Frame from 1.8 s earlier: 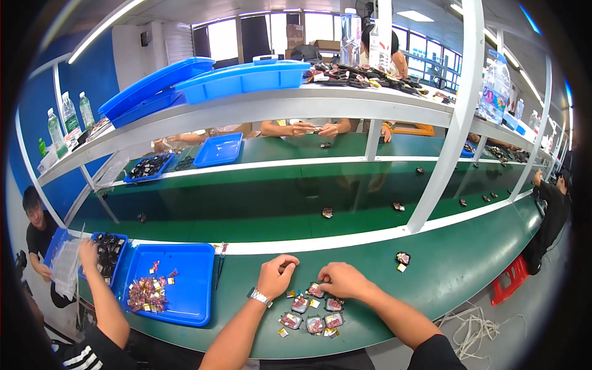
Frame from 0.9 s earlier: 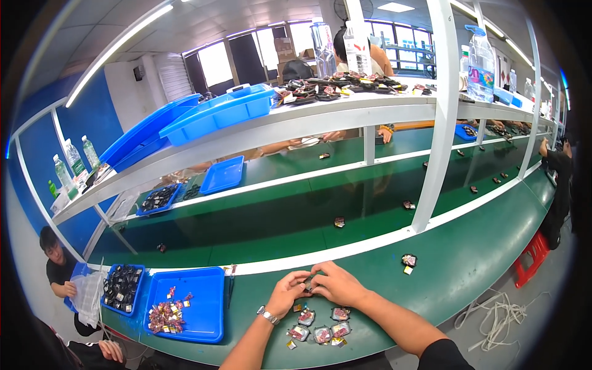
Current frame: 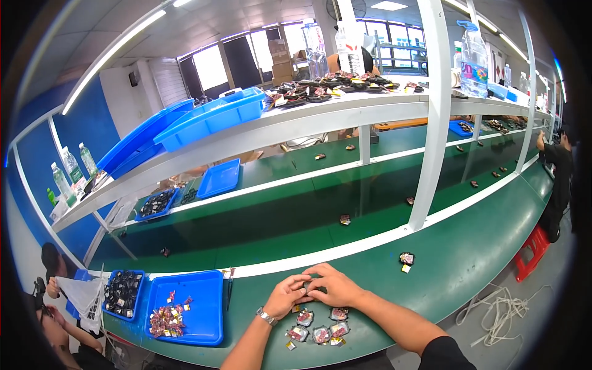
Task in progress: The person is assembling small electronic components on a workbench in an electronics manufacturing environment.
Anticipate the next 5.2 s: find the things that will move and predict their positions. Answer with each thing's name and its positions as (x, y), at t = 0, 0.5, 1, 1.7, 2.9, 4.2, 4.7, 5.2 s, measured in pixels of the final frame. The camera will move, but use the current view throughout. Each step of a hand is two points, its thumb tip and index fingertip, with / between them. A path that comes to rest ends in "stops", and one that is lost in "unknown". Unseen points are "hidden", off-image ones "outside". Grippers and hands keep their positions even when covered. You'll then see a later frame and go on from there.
left hand: (306, 290)/(308, 279) (301, 286)/(306, 278) (299, 288)/(303, 280) (298, 285)/(303, 276) (298, 280)/(302, 272) unknown
right hand: (313, 293)/(312, 289) (309, 291)/(306, 287) (307, 292)/(303, 286) (307, 291)/(303, 283) (307, 282)/(307, 277) (325, 212)/(326, 212) (337, 215)/(338, 207) (341, 212)/(340, 200)

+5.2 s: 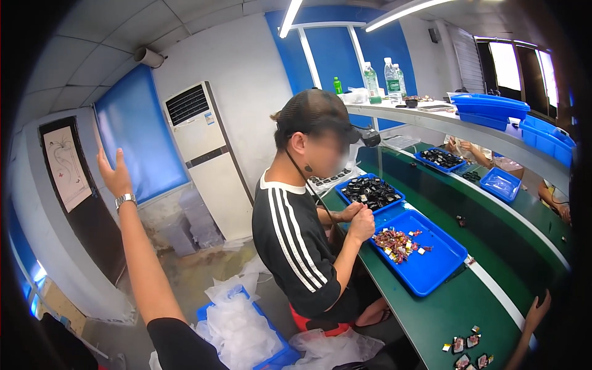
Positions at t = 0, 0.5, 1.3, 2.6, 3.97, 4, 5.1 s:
left hand: (117, 149)/(101, 149) (118, 154)/(104, 151) (426, 246)/(424, 238) (234, 296)/(221, 279) (82, 168)/(73, 169) (82, 168)/(73, 169) (94, 135)/(83, 130)
right hand: (541, 300)/(549, 290) (538, 301)/(546, 289) (539, 316)/(549, 300) (522, 343)/(521, 340) (518, 346)/(519, 344) (516, 346)/(517, 345) (522, 344)/(521, 345)

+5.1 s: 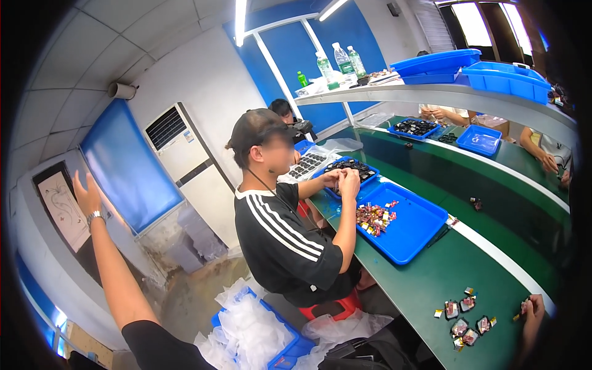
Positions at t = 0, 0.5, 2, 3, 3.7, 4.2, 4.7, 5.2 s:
small black electronic module with battery: (524, 308) (524, 308) (494, 270) (498, 264) stops
left hand: (86, 174)/(76, 172) (87, 132)/(76, 122) (488, 273)/(496, 271) (484, 274)/(494, 266) (484, 270)/(486, 269) (485, 270)/(488, 269) (484, 266)/(490, 261) (483, 266)/(490, 262)
right hand: (530, 301)/(529, 302) (527, 304)/(527, 304) (495, 273)/(498, 269) (489, 277)/(491, 274) (489, 276)/(489, 273) (490, 277)/(491, 274) (488, 273)/(490, 268) (486, 274)/(488, 267)

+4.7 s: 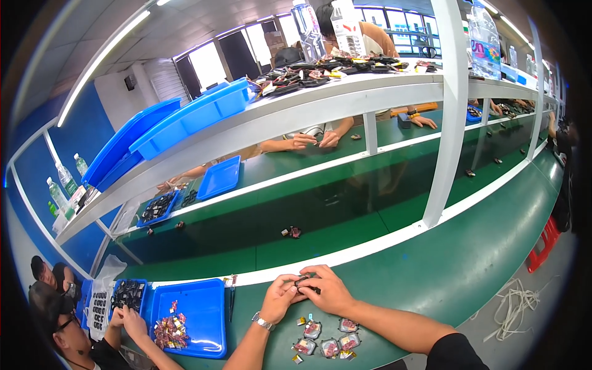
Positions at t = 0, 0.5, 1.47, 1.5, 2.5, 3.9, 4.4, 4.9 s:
small black electronic module with battery: (304, 282) (303, 284) (298, 282) (298, 282) (301, 287) (315, 288) (305, 285) (310, 286)
left hand: (296, 288)/(298, 278) (293, 289)/(298, 279) (291, 285)/(294, 276) (291, 285)/(294, 276) (296, 284)/(299, 278) (301, 278)/(314, 277) (298, 285)/(303, 274) (304, 287)/(309, 277)
right hand: (304, 290)/(302, 286) (303, 294)/(299, 287) (303, 290)/(296, 284) (304, 290)/(297, 284) (305, 291)/(303, 285) (326, 296)/(307, 272) (314, 293)/(301, 285) (320, 297)/(313, 290)

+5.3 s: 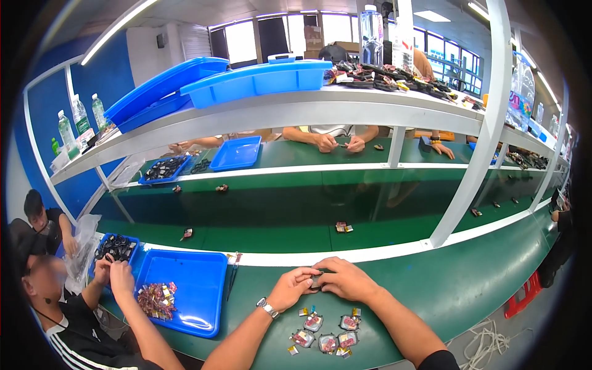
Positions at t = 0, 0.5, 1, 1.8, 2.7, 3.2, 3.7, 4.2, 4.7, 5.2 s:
small black electronic module with battery: (316, 279) (315, 278) (313, 280) (312, 276) (310, 276) (309, 276) (313, 275) (311, 272) (322, 207) (374, 227)
small black electronic module with battery: (188, 233) (188, 233) (188, 233) (188, 233) (188, 233) (188, 233) (188, 233) (188, 233) (188, 233) (210, 246)
left hand: (311, 281)/(318, 273) (310, 280)/(316, 270) (309, 285)/(314, 273) (303, 277)/(309, 269) (304, 276)/(307, 268) (305, 276)/(308, 268) (306, 275)/(308, 269) (304, 277)/(304, 264) (304, 275)/(307, 273) (315, 286)/(313, 274)
right hand: (326, 289)/(324, 285) (320, 286)/(320, 282) (317, 289)/(316, 284) (312, 285)/(310, 279) (316, 281)/(315, 274) (315, 279)/(316, 275) (318, 275)/(316, 268) (317, 271)/(317, 265) (319, 211)/(321, 208) (238, 235)/(235, 232)

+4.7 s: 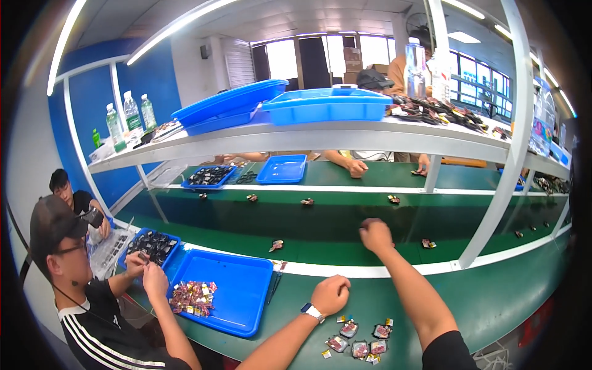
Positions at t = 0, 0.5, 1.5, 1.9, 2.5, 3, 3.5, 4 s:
small black electronic module with battery: (364, 227) (410, 247) stops
small black electronic module with battery: (277, 245) (277, 250) (364, 279) (363, 279) (369, 282) stops
left hand: (344, 287)/(347, 286) (352, 298)/(352, 287) (345, 284)/(347, 271) (345, 288)/(349, 275) stops
right hand: (362, 229)/(364, 227) (282, 246)/(279, 243) (357, 286)/(356, 277) (357, 288)/(358, 282) (355, 294)/(354, 291) (354, 291)/(355, 287) (353, 292)/(353, 286) (352, 293)/(350, 287)

